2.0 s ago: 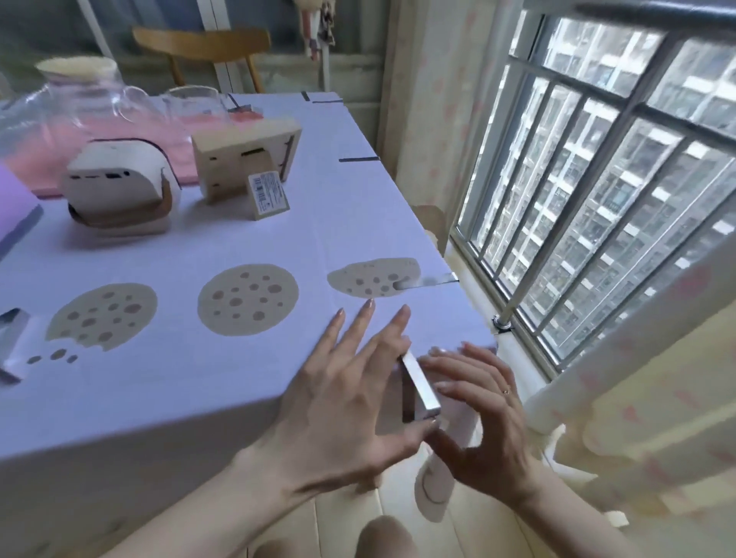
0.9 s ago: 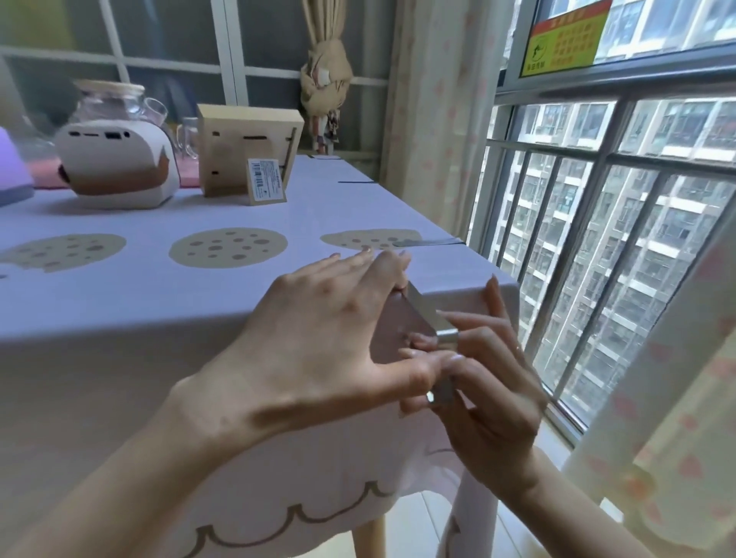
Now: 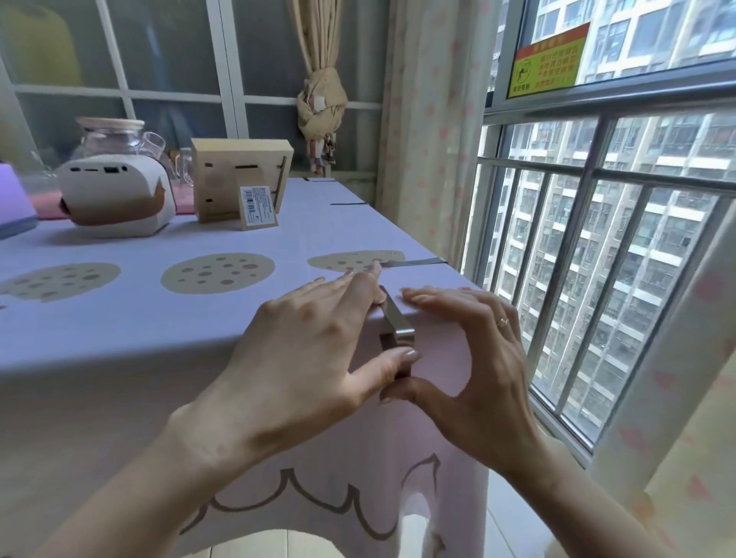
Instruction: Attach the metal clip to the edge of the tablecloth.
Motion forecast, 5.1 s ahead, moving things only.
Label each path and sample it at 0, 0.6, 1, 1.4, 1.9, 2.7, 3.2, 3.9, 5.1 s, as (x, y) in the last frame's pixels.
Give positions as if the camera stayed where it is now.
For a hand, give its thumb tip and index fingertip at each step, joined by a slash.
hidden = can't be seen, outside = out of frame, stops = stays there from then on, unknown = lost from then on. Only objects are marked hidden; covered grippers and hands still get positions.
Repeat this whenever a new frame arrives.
metal tablecloth clip: (398, 324) (391, 310) (392, 315) (393, 314) (392, 314) (393, 312) (379, 308) stops
left hand: (420, 350)/(385, 294) (403, 327)/(375, 306) (401, 327)/(381, 302) (405, 329)/(386, 305) (406, 329)/(383, 306) (418, 339)/(384, 297) (404, 272)/(366, 176) outside outside
right hand: (375, 371)/(422, 293) (371, 342)/(415, 290) (433, 272)/(432, 258) (430, 255)/(430, 255) (435, 242)/(431, 256) (448, 270)/(425, 243) (372, 262)/(350, 250) (13, 275)/outside outside

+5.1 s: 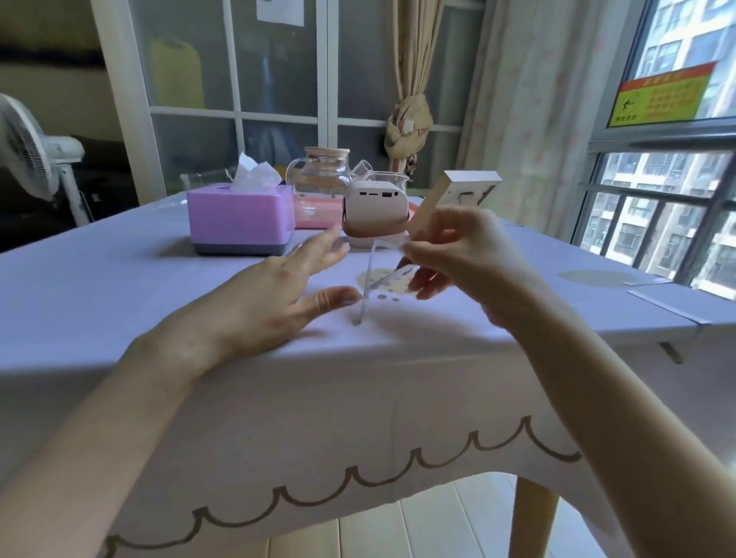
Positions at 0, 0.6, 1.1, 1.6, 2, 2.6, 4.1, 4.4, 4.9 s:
metal tablecloth clip: (379, 274) (421, 284) (417, 275) (426, 303) (415, 387) (409, 380) (409, 348) (415, 350) (409, 341)
left hand: (364, 287)/(355, 221) (412, 330)/(409, 324) (393, 283)/(383, 302) (407, 312)/(397, 310) (403, 360)/(414, 324) (398, 361)/(420, 319) (403, 368)/(407, 334) (428, 364)/(405, 336) (422, 351)/(399, 333)
right hand: (406, 256)/(419, 255) (419, 310)/(414, 295) (406, 306)/(404, 302) (405, 333)/(446, 356) (393, 392)/(409, 409) (398, 416)/(405, 394) (395, 375)/(424, 322) (404, 373)/(425, 321) (404, 360)/(427, 320)

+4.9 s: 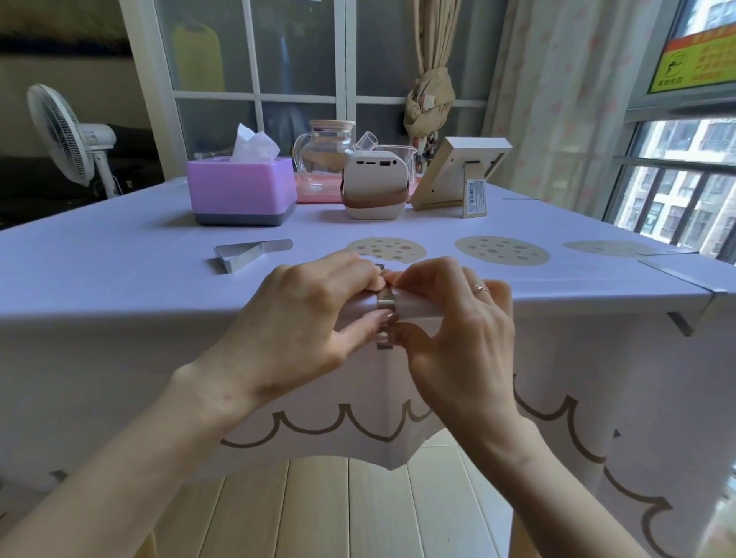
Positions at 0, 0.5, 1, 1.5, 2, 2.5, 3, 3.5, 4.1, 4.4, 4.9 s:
metal tablecloth clip: (385, 303) (386, 302) (384, 287) stops
metal tablecloth clip: (248, 253) (248, 253) (249, 256) (197, 246) (215, 224) (218, 237) (196, 237) (2, 237) outside outside outside
left hand: (392, 310)/(377, 295) (383, 306)/(382, 282) (246, 270)/(242, 257) (207, 226)/(203, 229) (214, 234)/(206, 208) (189, 219)/(212, 217) (56, 277)/(112, 246) outside outside outside outside
right hand: (383, 323)/(405, 283) (368, 328)/(401, 281) (316, 248)/(331, 242) (220, 249)/(211, 229) (243, 248)/(220, 216) (197, 258)/(213, 231) (218, 257)/(222, 252) (69, 280)/(75, 257) outside outside outside

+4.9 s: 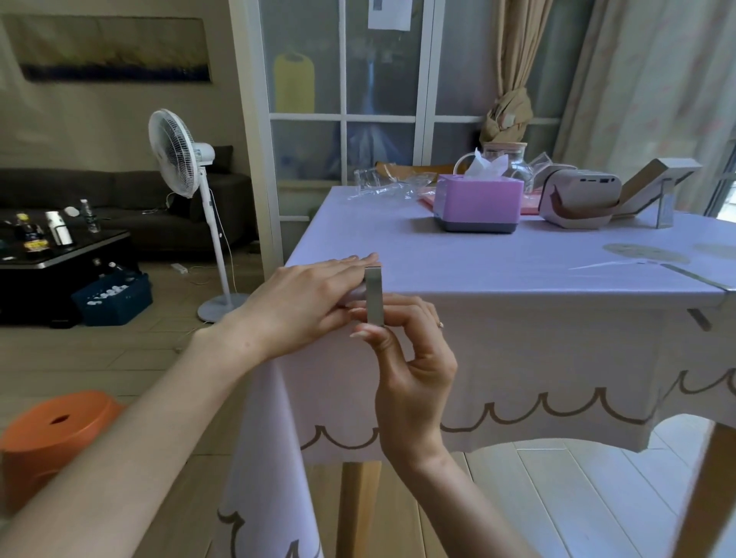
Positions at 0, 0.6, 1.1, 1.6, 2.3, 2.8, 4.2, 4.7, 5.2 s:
metal tablecloth clip: (374, 296) (364, 315) (372, 309) (367, 308) (382, 306) (376, 298) (375, 299) (372, 300) (369, 298)
left hand: (361, 306)/(386, 253) (361, 306)/(387, 249) (352, 305)/(384, 248) (348, 307)/(378, 259) (342, 307)/(375, 260) (343, 304)/(375, 257) (393, 314)/(381, 267) (379, 254)/(387, 269) (419, 260)/(398, 235)
right hand: (362, 315)/(359, 322) (355, 336)/(354, 343) (356, 337)/(358, 345) (366, 314)/(367, 308) (387, 317)/(394, 286) (384, 298)/(387, 292) (397, 290)/(390, 289) (405, 301)/(387, 290) (436, 262)/(432, 232)

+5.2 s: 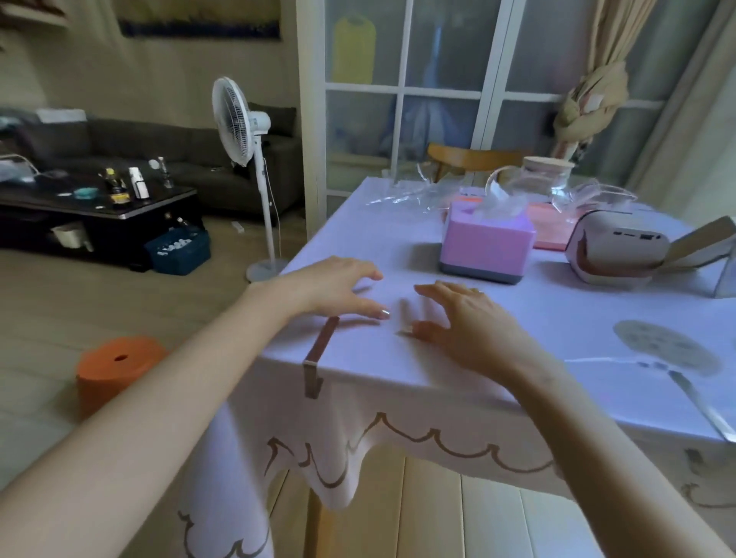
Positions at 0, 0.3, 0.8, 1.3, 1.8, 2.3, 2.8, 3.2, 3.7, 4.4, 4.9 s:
metal tablecloth clip: hidden hidden hidden hidden hidden hidden (535, 150) (535, 150) (547, 206) (544, 197) (523, 160)
metal tablecloth clip: hidden hidden hidden hidden hidden hidden (563, 150) (563, 150) (578, 185) (571, 193) (550, 144)
left hand: (388, 313)/(382, 274) (372, 305)/(357, 277) (330, 349)/(334, 275) (337, 336)/(335, 277) (363, 235)/(363, 247) (393, 158)/(403, 152) (465, 106)/(470, 107) (514, 115)/(521, 118) (537, 197)/(556, 206) (538, 195)/(537, 194) (522, 154)/(516, 158)
right hand: (402, 322)/(414, 280) (447, 332)/(453, 281) (460, 375)/(450, 302) (456, 341)/(448, 301) (424, 252)/(422, 259) (453, 144)/(437, 140) (530, 89)/(523, 95) (584, 104)/(573, 112) (588, 180)/(580, 185) (581, 182)/(578, 191) (537, 137)/(539, 140)

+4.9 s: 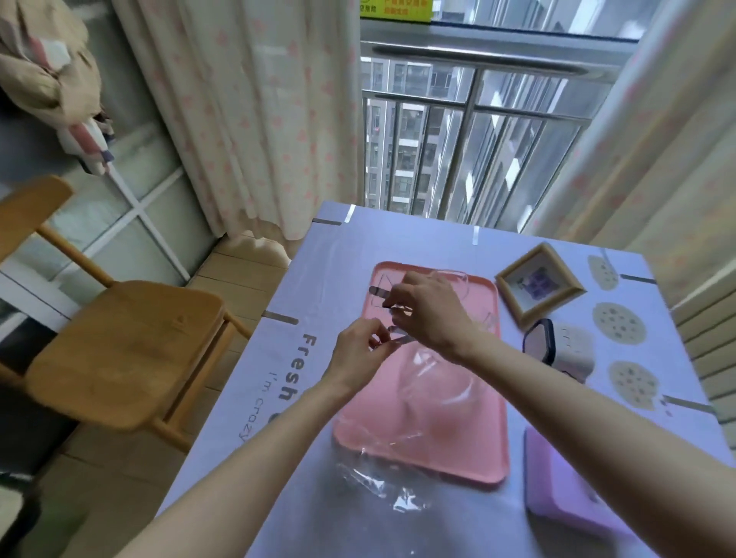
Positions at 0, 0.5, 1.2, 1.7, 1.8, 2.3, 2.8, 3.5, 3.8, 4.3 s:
metal tablecloth clip: (398, 337) (508, 548) outside outside outside outside outside outside outside outside
metal tablecloth clip: (381, 290) (518, 487) outside outside stops
left hand: (398, 338)/(387, 342) (492, 544)/(488, 555) outside/(517, 552) outside outside outside outside outside outside outside
right hand: (394, 309)/(384, 303) (525, 521)/(523, 528) outside outside outside outside outside outside outside outside

